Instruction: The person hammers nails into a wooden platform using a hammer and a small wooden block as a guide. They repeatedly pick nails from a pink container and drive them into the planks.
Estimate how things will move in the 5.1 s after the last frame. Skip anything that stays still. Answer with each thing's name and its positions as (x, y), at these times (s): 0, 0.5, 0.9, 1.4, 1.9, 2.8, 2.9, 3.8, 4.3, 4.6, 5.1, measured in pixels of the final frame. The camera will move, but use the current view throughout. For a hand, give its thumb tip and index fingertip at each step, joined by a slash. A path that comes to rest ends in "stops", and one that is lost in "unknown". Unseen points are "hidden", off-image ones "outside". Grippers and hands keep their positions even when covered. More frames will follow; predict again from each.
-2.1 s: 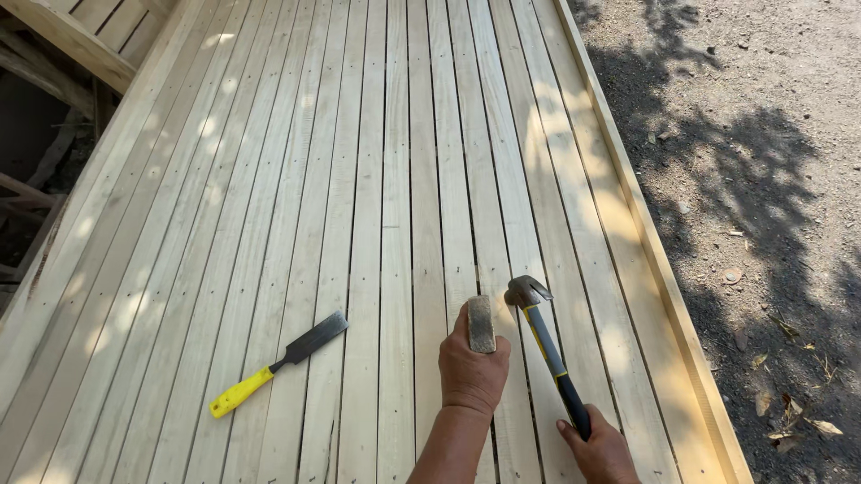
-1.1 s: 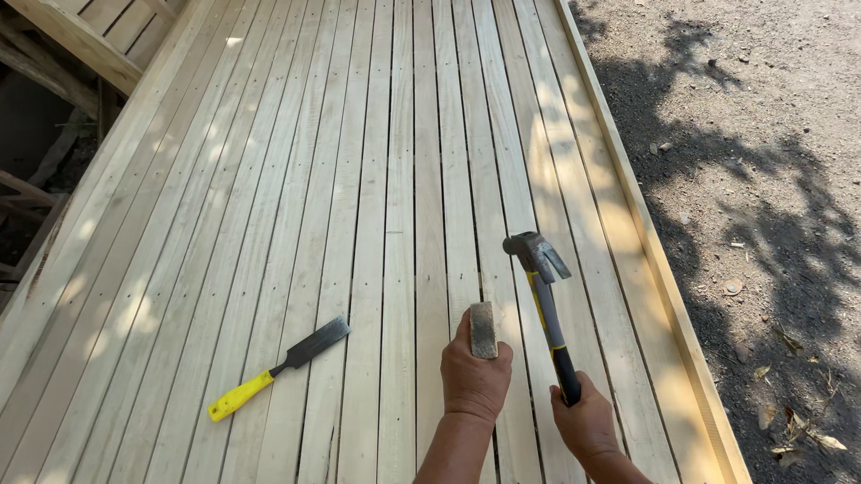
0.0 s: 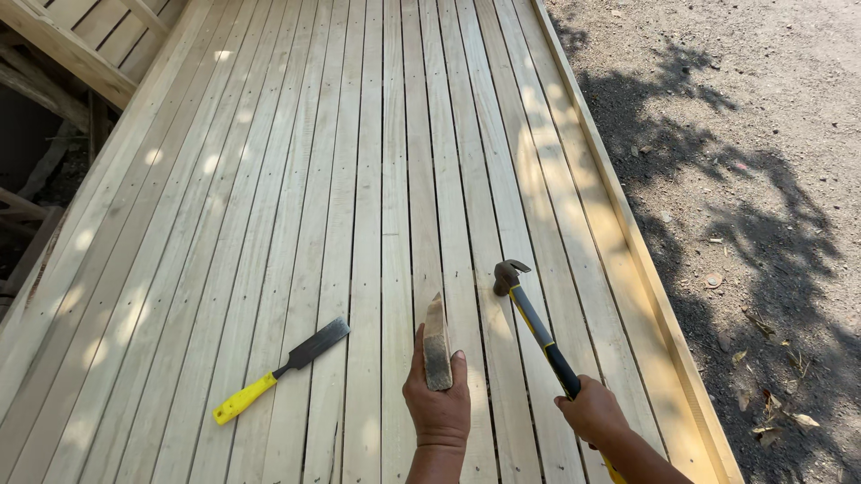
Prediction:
claw hammer with grey, yellow and black handle: (537, 327) (536, 327) (518, 280) (507, 287) (509, 279) (507, 310) (513, 317) (493, 299) (477, 297) (490, 296) (483, 298)
small wooden wedge block: (436, 346) (433, 330) (441, 334) (443, 337) (445, 339) (407, 338) (407, 337) (405, 340) (414, 341) (420, 339) (424, 335)
left hand: (456, 353)/(420, 324) (452, 340)/(435, 308) (456, 344)/(435, 308) (459, 351)/(438, 315) (460, 355)/(439, 318) (426, 347)/(400, 323) (426, 345)/(397, 321) (421, 353)/(404, 320) (429, 357)/(410, 318) (436, 353)/(410, 319) (437, 348)/(414, 313)
right hand: (556, 398)/(571, 400) (551, 402)/(568, 404) (527, 354)/(545, 365) (519, 353)/(538, 364) (519, 343)/(536, 353) (534, 377)/(548, 376) (538, 383)/(551, 382) (517, 365)/(536, 373) (500, 362)/(515, 365) (500, 357)/(515, 362) (509, 364)/(519, 365)

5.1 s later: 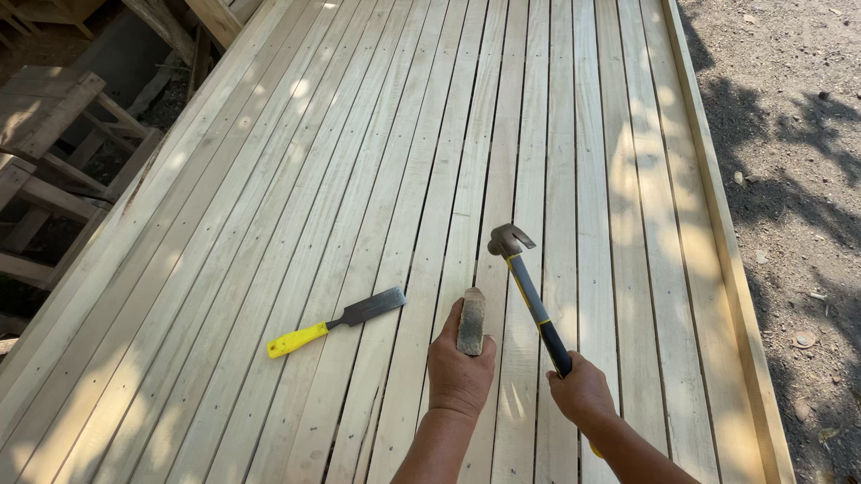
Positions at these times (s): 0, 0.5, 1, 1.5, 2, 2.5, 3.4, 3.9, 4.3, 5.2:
claw hammer with grey, yellow and black handle: (533, 298) (533, 299) (530, 301) (525, 298) (510, 300) (574, 326) (649, 419) (687, 470) (677, 478) outside
small wooden wedge block: (471, 321) (473, 317) (469, 323) (477, 326) (475, 327) (469, 338) (543, 418) (596, 450) (580, 444) (655, 406)
left hand: (483, 338)/(465, 298) (485, 331)/(467, 294) (481, 341)/(465, 299) (489, 343)/(468, 301) (486, 353)/(467, 307) (496, 358)/(459, 321) (566, 442)/(546, 414) (619, 470)/(594, 442) (606, 461)/(581, 442) (700, 448)/(664, 373)
right hand: (546, 370)/(556, 374) (543, 369)/(554, 371) (542, 373)/(559, 382) (539, 370)/(556, 373) (537, 368)/(549, 364) (589, 405)/(603, 404) outside outside outside outside

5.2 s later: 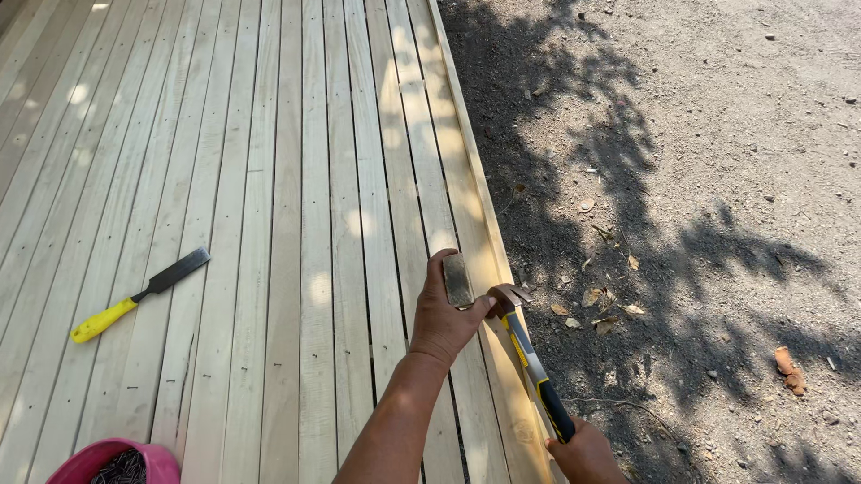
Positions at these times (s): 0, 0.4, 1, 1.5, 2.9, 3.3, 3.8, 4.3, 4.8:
claw hammer with grey, yellow and black handle: (533, 363) (534, 360) (529, 367) (532, 368) (543, 376) (547, 350) (548, 356) (545, 366) (538, 377)
small wooden wedge block: (456, 280) (464, 255) (477, 336) (493, 421) (507, 391) (513, 399) (511, 395) (508, 389) (509, 380)
left hand: (494, 299)/(457, 251) (492, 280)/(457, 237) (504, 355)/(476, 310) (529, 450)/(492, 410) (535, 421)/(493, 397) (545, 435)/(496, 412) (543, 422)/(494, 405) (544, 410)/(497, 398) (550, 406)/(505, 388)
right hand: (548, 441)/(561, 428) (547, 442)/(557, 427) (549, 449)/(556, 433) (546, 453)/(558, 433) (575, 456)/(592, 450) (574, 435)/(591, 431) (572, 446)/(588, 441) (570, 455)/(586, 443) (554, 464)/(568, 460)

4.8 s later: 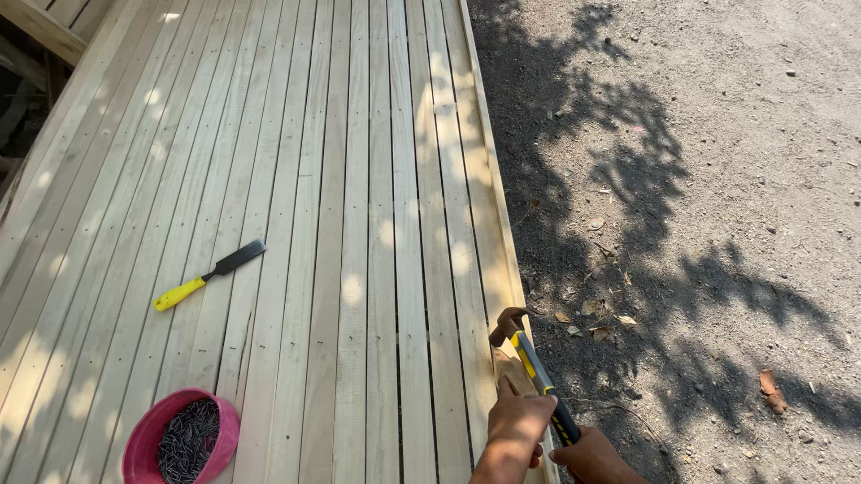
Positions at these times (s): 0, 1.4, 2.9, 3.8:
claw hammer with grey, yellow and black handle: (538, 376) (516, 320) (508, 310) (498, 288)
small wooden wedge block: (511, 375) (505, 361) (490, 373) hidden
left hand: (545, 400)/(507, 382) (516, 363)/(519, 375) (498, 400)/(491, 403) (490, 371)/(483, 373)
right hand: (545, 453)/(558, 451) (565, 310)/(559, 303) (554, 267)/(542, 258) (541, 287)/(531, 273)

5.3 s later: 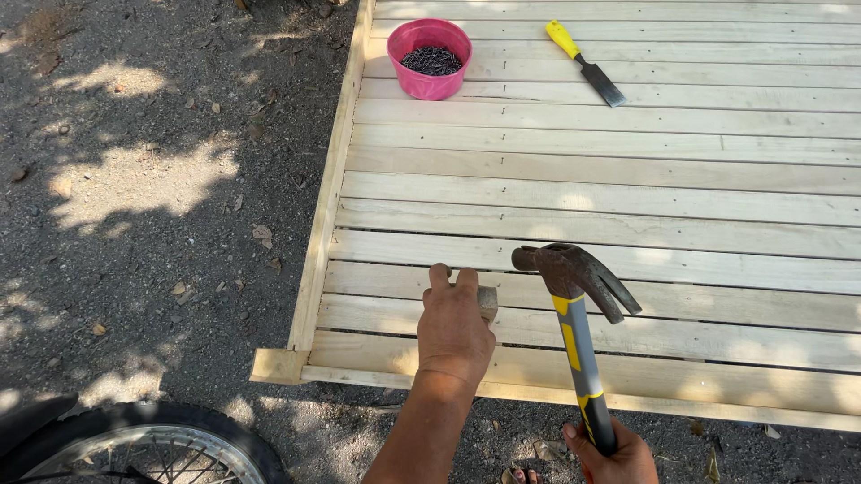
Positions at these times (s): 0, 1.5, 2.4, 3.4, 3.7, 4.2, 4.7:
claw hammer with grey, yellow and black handle: (581, 356) (542, 380) (534, 363) (441, 314) (426, 315) (440, 303) (440, 300)
small wooden wedge block: (484, 302) (461, 316) (323, 322) (336, 351) (337, 351) (339, 338) (334, 333)
left hand: (485, 324)/(472, 285) (460, 332)/(448, 301) (316, 333)/(304, 304) (315, 375)/(327, 344) (317, 374)/(326, 343) (328, 345)/(326, 323) (350, 334)/(296, 295)
right hand: (567, 428)/(580, 435) (561, 446)/(577, 438) (536, 427)/(554, 418) (467, 377)/(484, 375) (464, 360)/(477, 353) (473, 343)/(488, 338) (463, 331)/(483, 326)

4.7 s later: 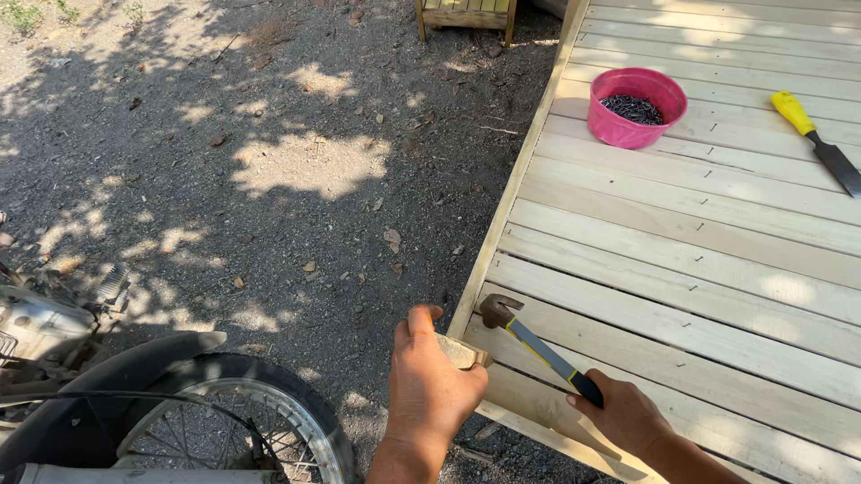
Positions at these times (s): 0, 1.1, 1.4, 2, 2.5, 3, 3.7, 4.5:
claw hammer with grey, yellow and black handle: (548, 354) (551, 366) (585, 363) (543, 352) (535, 355) (550, 379) (630, 426) (647, 388)
small wooden wedge block: (461, 354) (459, 363) (461, 364) (457, 362) (460, 360) (458, 353) (518, 349) (547, 310)
left hand: (478, 360)/(433, 304) (475, 381)/(433, 337) (476, 379)/(431, 332) (473, 378)/(429, 326) (473, 376)/(427, 331) (485, 362)/(438, 321) (520, 357)/(474, 326) (583, 332)/(501, 272)
right hand: (568, 396)/(591, 398) (584, 410)/(602, 414) (593, 407)/(608, 402) (570, 397)/(587, 398) (564, 404)/(585, 408) (582, 432)/(599, 435) outside (654, 456)/(671, 465)

